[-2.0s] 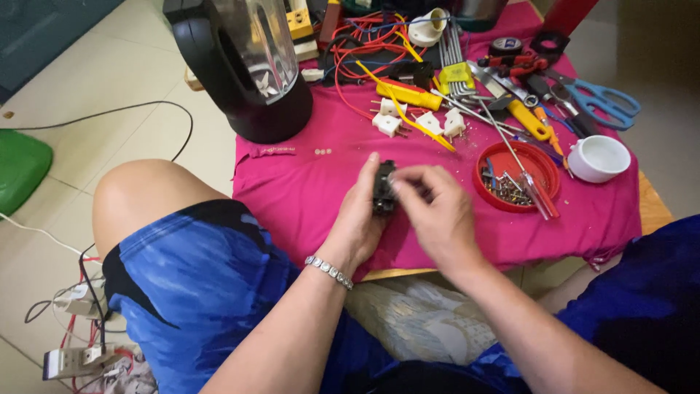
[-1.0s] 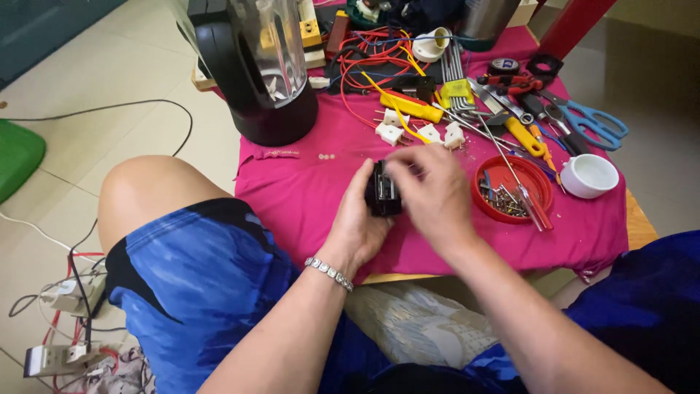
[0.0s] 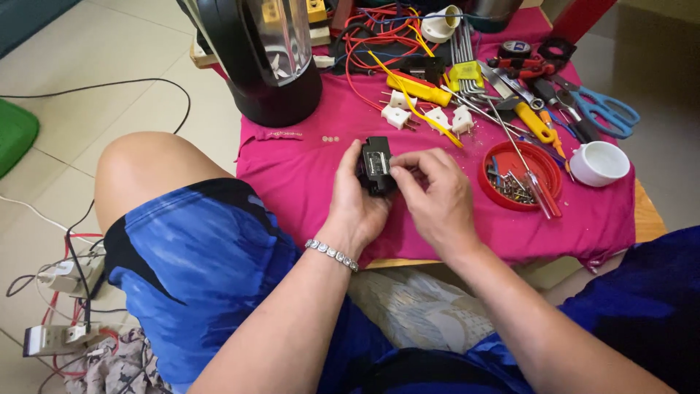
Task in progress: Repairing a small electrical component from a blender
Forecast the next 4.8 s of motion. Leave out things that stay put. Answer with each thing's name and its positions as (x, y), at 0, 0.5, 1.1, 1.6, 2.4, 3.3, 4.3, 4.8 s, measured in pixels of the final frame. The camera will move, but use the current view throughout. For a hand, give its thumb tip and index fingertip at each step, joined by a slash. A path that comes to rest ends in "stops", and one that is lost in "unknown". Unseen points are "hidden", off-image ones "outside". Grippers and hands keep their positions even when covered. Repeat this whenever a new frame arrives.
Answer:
black plastic switch block: (376, 166) (400, 173) (403, 182) (412, 181) (406, 191) (415, 177) stops
small gray cleaning wad: (389, 166) (406, 157) (405, 167) (423, 159) (413, 170) (432, 170) (423, 169) (433, 166)
left hand: (352, 138)/(372, 151) (376, 140)/(398, 156) (390, 145)/(402, 165) (404, 146)/(414, 162) (406, 153)/(414, 161) (438, 197)/(423, 164) (430, 200)/(421, 167) (436, 200)/(425, 166)
right hand: (395, 173)/(394, 167) (410, 161)/(409, 153) (409, 167)/(408, 159) (429, 162)/(425, 154) (417, 173)/(417, 166) (438, 171)/(435, 162) (433, 172)/(431, 164) (443, 168)/(438, 163)

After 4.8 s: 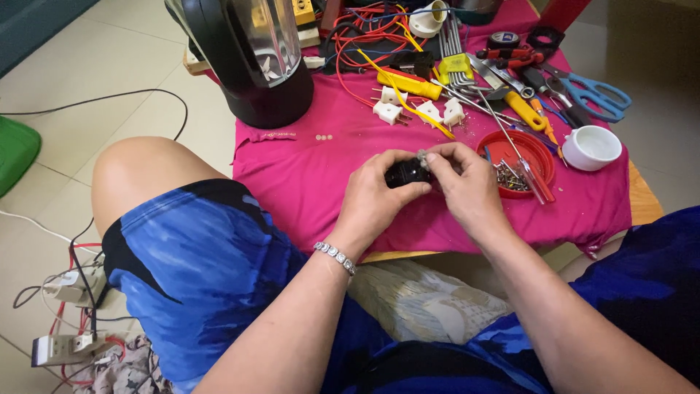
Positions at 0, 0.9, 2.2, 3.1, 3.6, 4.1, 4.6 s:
black plastic switch block: (406, 173) (406, 173) (398, 185) (385, 172) (391, 170) (388, 169) (398, 180)
small gray cleaning wad: (423, 159) (431, 154) (405, 164) (393, 172) (399, 168) (404, 165) (408, 168)
left hand: (427, 192)/(414, 159) (416, 156)/(407, 147) (391, 151)/(404, 174) (370, 135)/(390, 165) (366, 131)/(402, 162) (369, 134)/(398, 166) (388, 145)/(401, 172)
right hand: (433, 161)/(429, 156) (437, 153)/(435, 153) (409, 165)/(406, 157) (398, 176)/(395, 169) (412, 168)/(410, 164) stops

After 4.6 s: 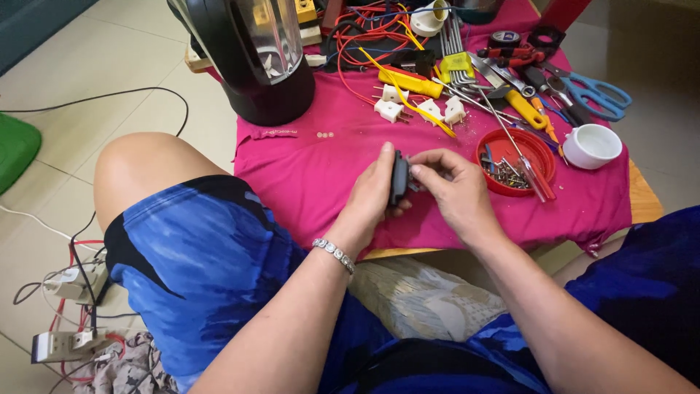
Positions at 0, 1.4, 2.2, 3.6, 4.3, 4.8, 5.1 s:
black plastic switch block: (399, 178) (405, 187) (377, 164) (378, 156) (374, 154) stops
small gray cleaning wad: (409, 166) (414, 160) (384, 174) (394, 182) stops
left hand: (389, 143)/(402, 170) (396, 149)/(406, 177) (367, 138)/(371, 152) (380, 135)/(373, 133) (380, 135)/(370, 128) (388, 135)/(378, 120) (383, 138)/(373, 124)
right hand: (415, 170)/(413, 160) (421, 166)/(422, 161) (390, 183)/(389, 179) (402, 180)/(398, 181) (390, 184)/(388, 179) (403, 178)/(398, 183) (401, 180)/(393, 182)

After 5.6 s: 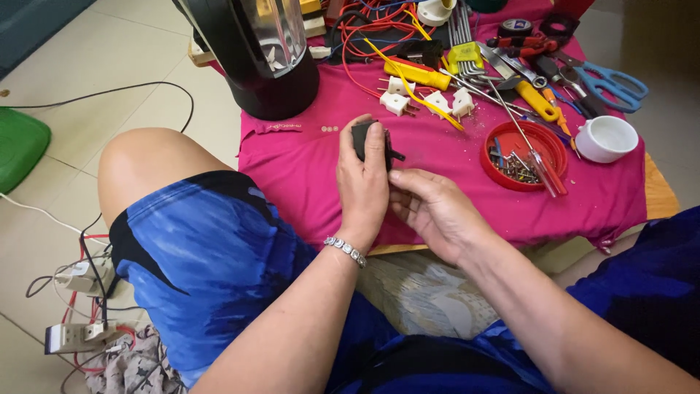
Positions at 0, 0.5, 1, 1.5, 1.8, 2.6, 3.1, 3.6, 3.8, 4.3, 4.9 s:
black plastic switch block: (373, 144) (373, 144) (378, 149) (372, 153) (380, 154) (404, 174) (395, 172) (391, 167) (402, 166) (388, 167) (394, 170)
small gray cleaning wad: (392, 176) (390, 176) (387, 176) (392, 162) (407, 155) (417, 152) (404, 159) (399, 158) (413, 151) (388, 171) (385, 179)
left hand: (378, 129)/(370, 118) (375, 127)/(371, 121) (372, 125)/(369, 131) (339, 128)/(376, 135) (353, 121)/(396, 129) (400, 138)/(408, 163) (391, 135)/(401, 166) (378, 131)/(394, 147) (395, 134)/(401, 152) (376, 135)/(388, 155) (374, 136)/(383, 153)
right hand: (394, 177)/(391, 174) (388, 174)/(390, 174) (391, 177)/(393, 173) (395, 166)/(395, 156) (411, 154)/(410, 149) (420, 158)/(420, 149) (409, 168)/(407, 155) (404, 169)/(402, 157) (414, 161)/(412, 149) (392, 179)/(389, 167) (384, 187)/(382, 176)

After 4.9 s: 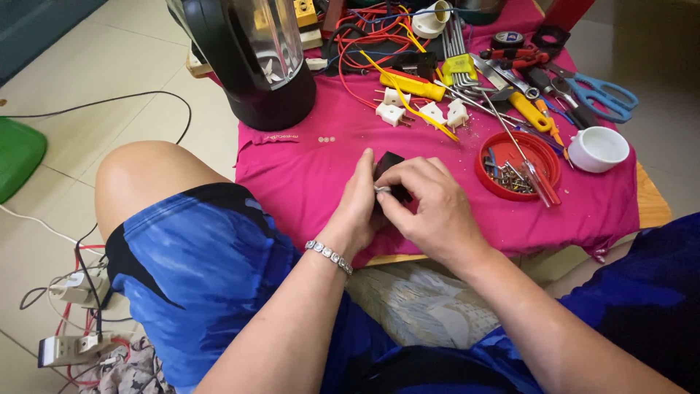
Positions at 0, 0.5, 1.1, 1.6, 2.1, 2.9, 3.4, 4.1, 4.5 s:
black plastic switch block: (390, 178) (393, 182) (396, 188) (399, 189) (401, 185) (394, 173) (382, 174) (378, 163) (373, 167)
small gray cleaning wad: (382, 189) (391, 177) (413, 162) (402, 161) (402, 159) (412, 170) (397, 164) (395, 157) (398, 153)
left hand: (370, 145)/(380, 161) (379, 143)/(387, 162) (390, 152)/(401, 173) (399, 141)/(404, 160) (387, 143)/(402, 166) (395, 137)/(402, 167) (365, 143)/(379, 162) (356, 133)/(373, 150) (351, 142)/(357, 147)
right hand: (380, 197)/(378, 186) (395, 186)/(390, 177) (415, 170)/(415, 160) (403, 170)/(403, 161) (407, 167)/(403, 161) (417, 179)/(412, 167) (400, 177)/(396, 162) (399, 165)/(395, 154) (402, 157)/(399, 148)

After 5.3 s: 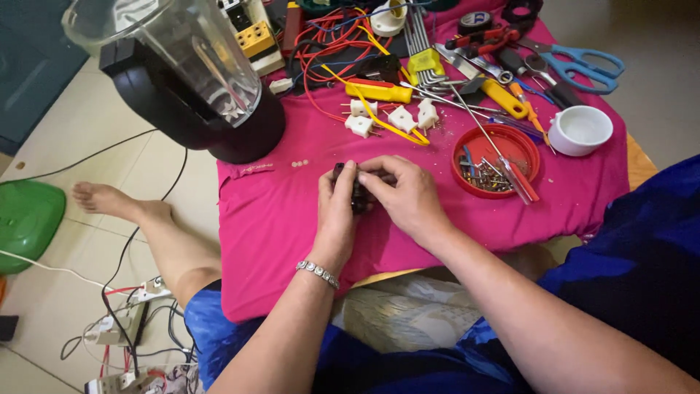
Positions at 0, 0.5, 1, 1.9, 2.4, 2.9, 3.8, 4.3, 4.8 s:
black plastic switch block: (354, 189) (353, 188) (356, 189) (334, 188) (335, 185) (334, 190) (339, 185) (343, 197) (351, 187)
small gray cleaning wad: (359, 173) (358, 175) (364, 174) (338, 199) (344, 190) (349, 183) (349, 182) (349, 181) (355, 165)
left hand: (349, 163)/(346, 170) (345, 160)/(345, 170) (339, 162)/(352, 172) (306, 170)/(321, 162) (353, 174)/(323, 159) (337, 168)/(325, 161) (311, 167)/(335, 167) (318, 172)/(342, 163) (367, 193)/(349, 161)
right hand: (359, 182)/(356, 171) (363, 181)/(362, 175) (370, 178)/(368, 173) (346, 201)/(343, 191) (358, 192)/(356, 182) (356, 196)/(353, 187) (355, 185)/(354, 174) (355, 189)/(353, 179) (361, 171)/(357, 161)

